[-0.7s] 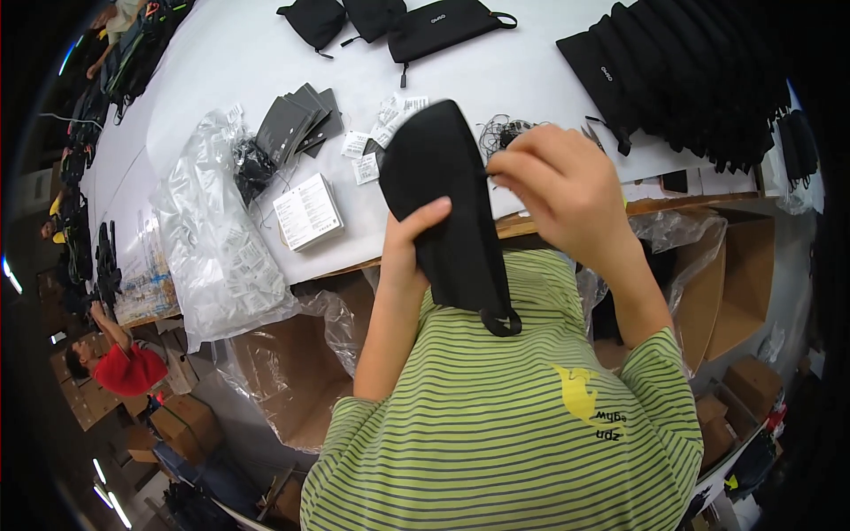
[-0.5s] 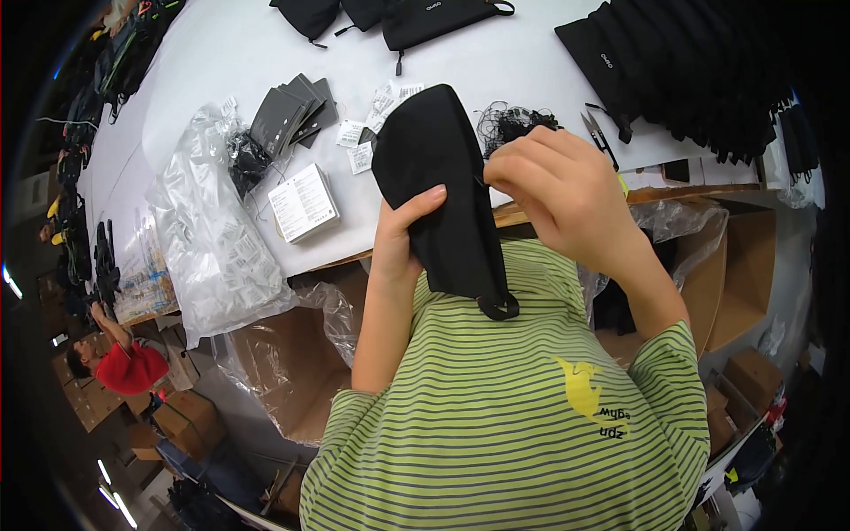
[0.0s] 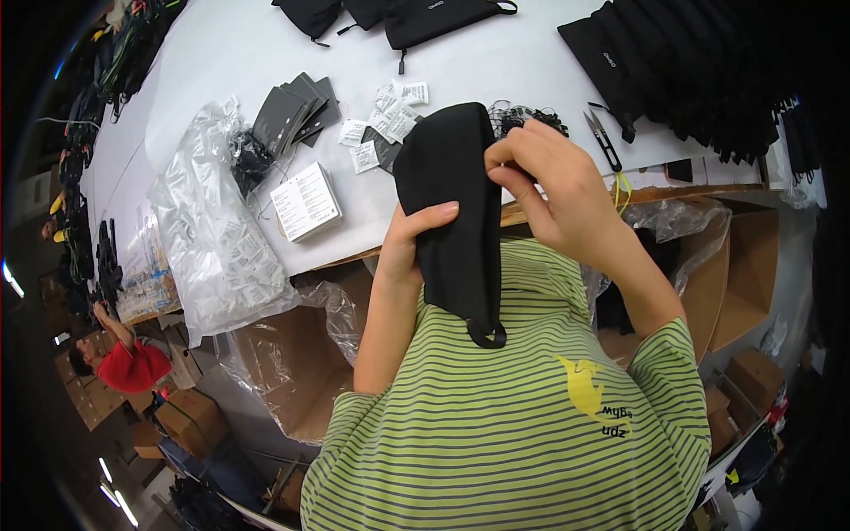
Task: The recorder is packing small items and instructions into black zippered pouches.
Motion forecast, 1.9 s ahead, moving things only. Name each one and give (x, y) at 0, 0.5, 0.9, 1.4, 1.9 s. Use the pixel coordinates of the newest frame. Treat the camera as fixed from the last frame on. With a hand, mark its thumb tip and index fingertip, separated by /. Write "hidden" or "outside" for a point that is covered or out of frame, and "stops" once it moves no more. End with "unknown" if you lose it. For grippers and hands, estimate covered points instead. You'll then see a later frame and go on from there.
black zippered pouch: (453, 212) (412, 195) (433, 203) (409, 177) (461, 206)
left hand: (448, 207)/(454, 179) (393, 168)/(416, 165) (426, 183)/(441, 162) (380, 160)/(405, 150) (411, 214)/(383, 164)
right hand: (496, 178)/(503, 169) (470, 239)/(475, 234) (477, 190)/(482, 184) (476, 248)/(449, 218) (514, 213)/(494, 176)

